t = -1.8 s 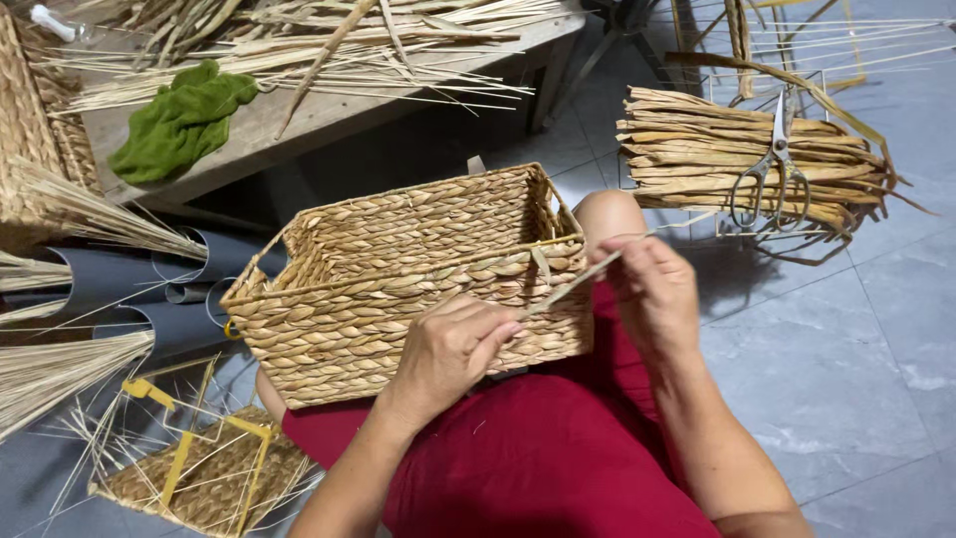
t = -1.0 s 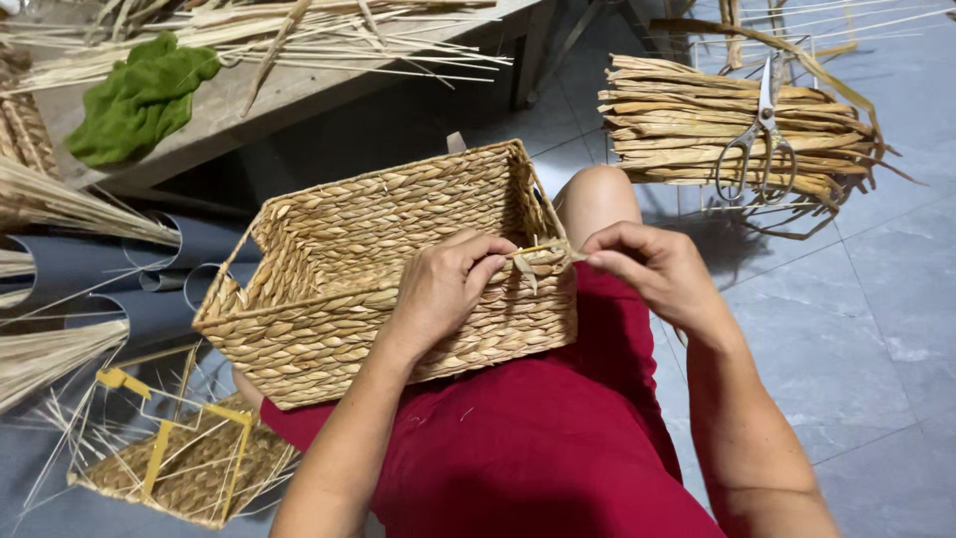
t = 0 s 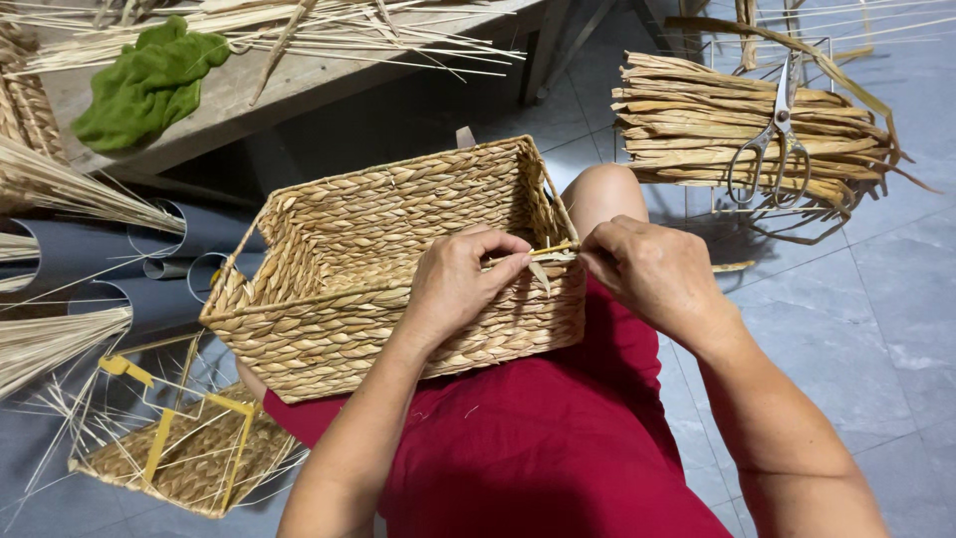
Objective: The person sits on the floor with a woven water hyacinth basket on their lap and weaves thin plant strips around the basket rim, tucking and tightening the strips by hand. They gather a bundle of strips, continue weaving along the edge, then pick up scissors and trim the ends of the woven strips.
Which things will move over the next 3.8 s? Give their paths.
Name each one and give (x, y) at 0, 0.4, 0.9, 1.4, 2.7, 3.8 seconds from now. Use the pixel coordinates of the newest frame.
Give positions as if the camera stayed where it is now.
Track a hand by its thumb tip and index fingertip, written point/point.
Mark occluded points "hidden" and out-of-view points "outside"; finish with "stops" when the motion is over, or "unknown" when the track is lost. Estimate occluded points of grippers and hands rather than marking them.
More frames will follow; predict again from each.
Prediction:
thin dried plant strip: (571, 257) (570, 256) (538, 259) (539, 254) (552, 173) (525, 213)
left hand: (524, 256)/(521, 249) (508, 251)/(522, 240) (506, 248)/(510, 236) (520, 253)/(516, 246) (522, 262)/(518, 255) (532, 273)/(517, 273)
right hand: (584, 256)/(598, 253) (585, 257)/(598, 252) (546, 260)/(561, 251) (547, 263)/(558, 244) (568, 178)/(549, 159) (530, 210)/(532, 218)

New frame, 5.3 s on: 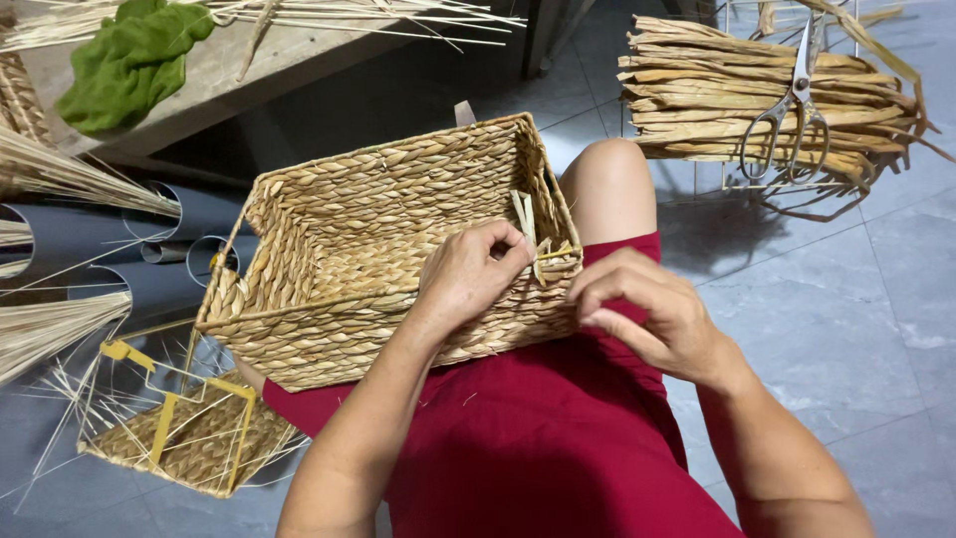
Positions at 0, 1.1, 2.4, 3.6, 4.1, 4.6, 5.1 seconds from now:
thin dried plant strip: (526, 221) (597, 168) (546, 218) (555, 228) (552, 220) (551, 211) (546, 223)
left hand: (531, 249)/(518, 257) (537, 254)/(527, 255) (538, 272)/(518, 249) (540, 274)/(526, 250) (532, 273)/(520, 260) (537, 278)/(524, 255) (538, 243)/(529, 251)
right hand: (585, 319)/(587, 310) (699, 61)/(731, 29) (536, 226)/(536, 228) (541, 246)/(536, 241) (545, 245)/(543, 244) (544, 249)/(553, 250) (558, 285)/(554, 258)

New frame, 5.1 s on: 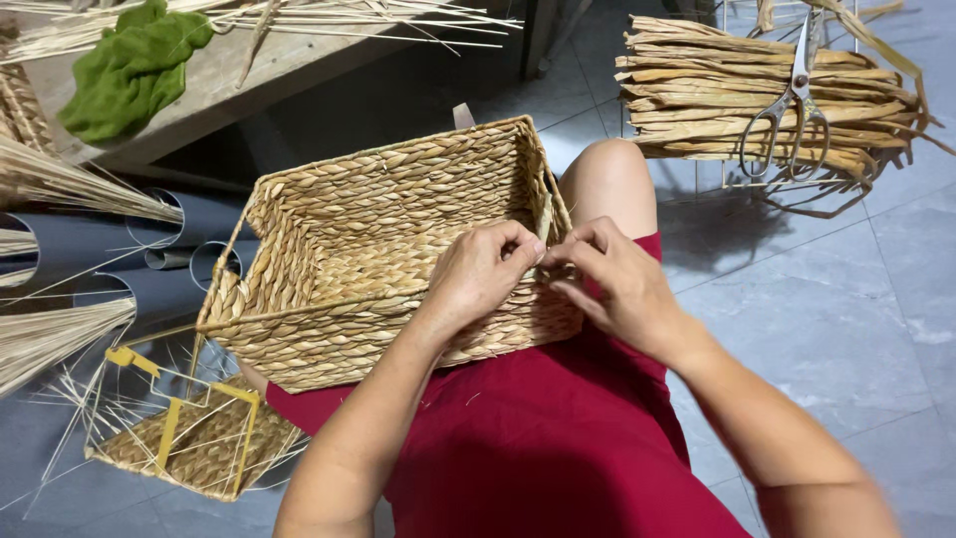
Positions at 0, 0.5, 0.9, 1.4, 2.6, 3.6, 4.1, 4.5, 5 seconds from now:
thin dried plant strip: (545, 224) (607, 302) (582, 245) (547, 179) (541, 223) (550, 220) (556, 226) (556, 227) (554, 295)
left hand: (538, 244)/(529, 252) (541, 251)/(529, 249) (549, 273)/(539, 262) (545, 246)/(534, 252) stops
right hand: (558, 286)/(554, 259) (708, 337)/(714, 338) (646, 195)/(663, 196) (570, 121)/(568, 106) (550, 247)/(547, 240) (582, 259)/(586, 246) (555, 271)/(570, 272) (555, 278)/(570, 276) (559, 339)/(567, 343)

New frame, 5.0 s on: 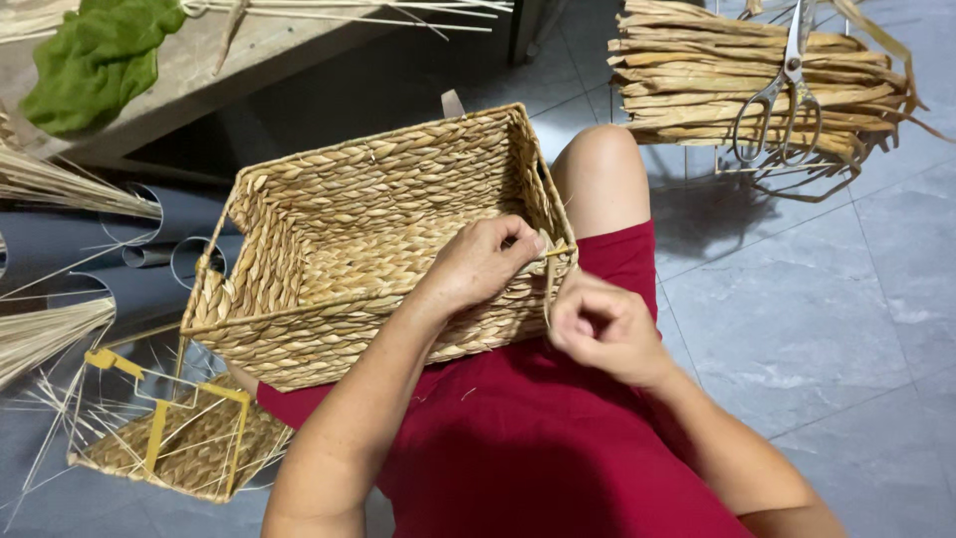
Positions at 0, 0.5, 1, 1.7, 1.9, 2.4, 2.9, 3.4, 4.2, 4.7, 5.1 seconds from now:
thin dried plant strip: (551, 287) (588, 328) (600, 313) (540, 183) (545, 177) (543, 205) (542, 227) (553, 222) (552, 238) (554, 288) (610, 281)
left hand: (539, 244)/(530, 251) (539, 240)/(530, 242) (536, 260)/(540, 249) (542, 239)/(530, 245) (544, 239)/(532, 245) (546, 256)/(528, 247) (546, 259)/(526, 239) (548, 243)/(533, 247) (546, 239)/(538, 252) (549, 238)/(535, 253) (548, 267)/(552, 250)
right hand: (558, 332)/(566, 336) (575, 292)/(562, 282) (590, 303)/(577, 296) (529, 130)/(526, 107) (556, 143)/(543, 127) (547, 207)/(548, 206) (538, 224)/(539, 225) (584, 218)/(575, 183) (605, 290)/(607, 289) (561, 313)/(562, 307) (662, 300)/(662, 298)

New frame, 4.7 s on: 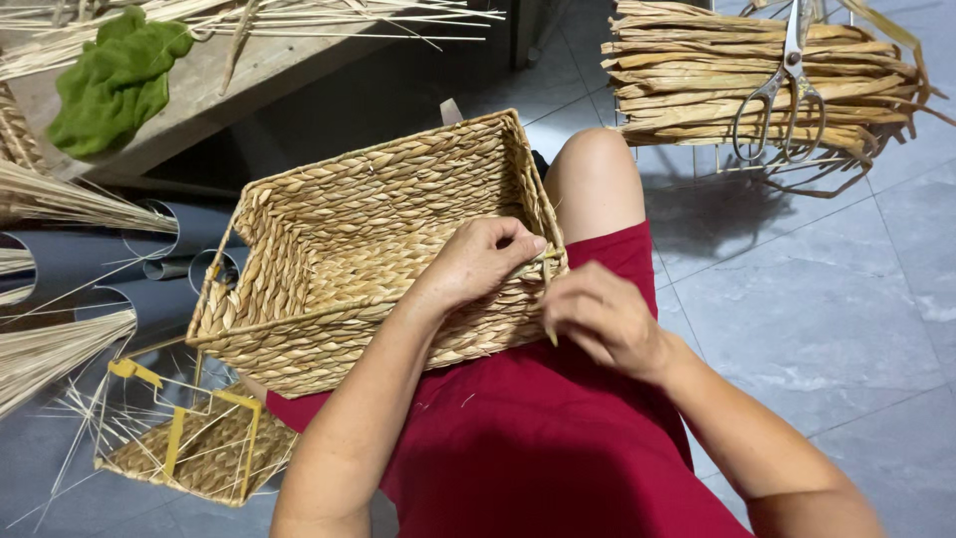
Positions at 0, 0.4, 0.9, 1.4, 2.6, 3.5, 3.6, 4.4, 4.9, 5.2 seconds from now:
thin dried plant strip: (548, 291) (600, 282) (534, 195) (544, 214) (546, 239) (547, 238) (549, 241) (547, 263) stops
left hand: (543, 241)/(531, 256) (540, 271)/(543, 253) (550, 245)/(537, 249) (548, 242)/(535, 248) (544, 267)/(523, 241) (545, 251)/(529, 249) stops
right hand: (554, 316)/(554, 309) (652, 301)/(652, 299) (548, 141)/(529, 132) (560, 210)/(539, 189) (543, 242)/(533, 232) (562, 236)/(520, 202) (572, 219)/(554, 186) (542, 275)/(565, 268) (553, 266)/(569, 264) (547, 265)/(561, 262)

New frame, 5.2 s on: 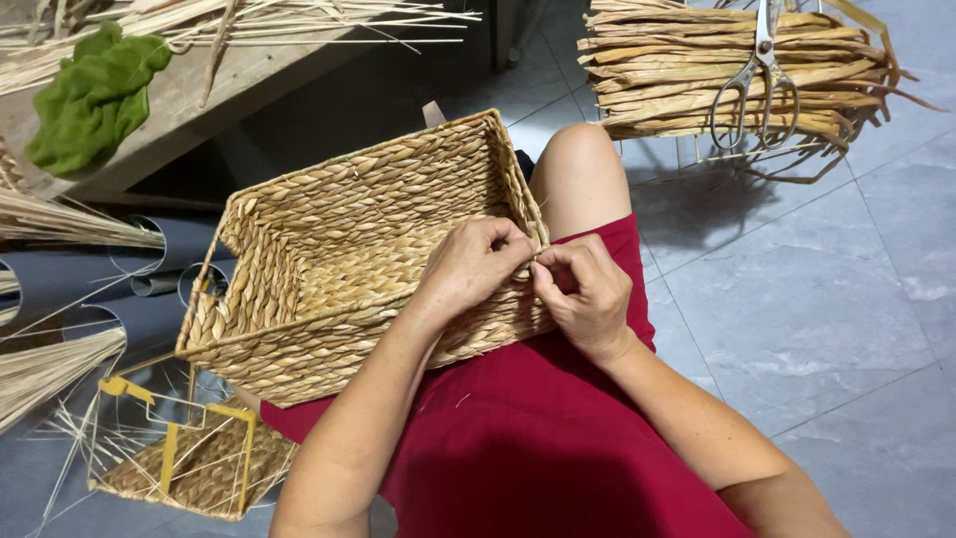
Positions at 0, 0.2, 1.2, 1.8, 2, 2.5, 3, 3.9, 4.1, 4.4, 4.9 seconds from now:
thin dried plant strip: (536, 256) (548, 273) (569, 235) (522, 218) (522, 220) (524, 224) (525, 238) (539, 244) stops
left hand: (530, 244)/(518, 254) (531, 244)/(514, 249) (526, 258)/(527, 243) (529, 231)/(517, 240) (527, 224)/(516, 238) (515, 209)/(513, 208) (518, 227)/(513, 238) (528, 245)/(524, 247) (533, 242)/(530, 244) (530, 243)/(524, 243) (531, 235)/(532, 242)
right hand: (536, 262)/(549, 258) (561, 291)/(571, 287) (608, 203)/(598, 196) (510, 193)/(504, 191) (510, 193)/(504, 191) (582, 147)/(573, 152) (556, 232)/(545, 233) (549, 243)/(542, 237) stops

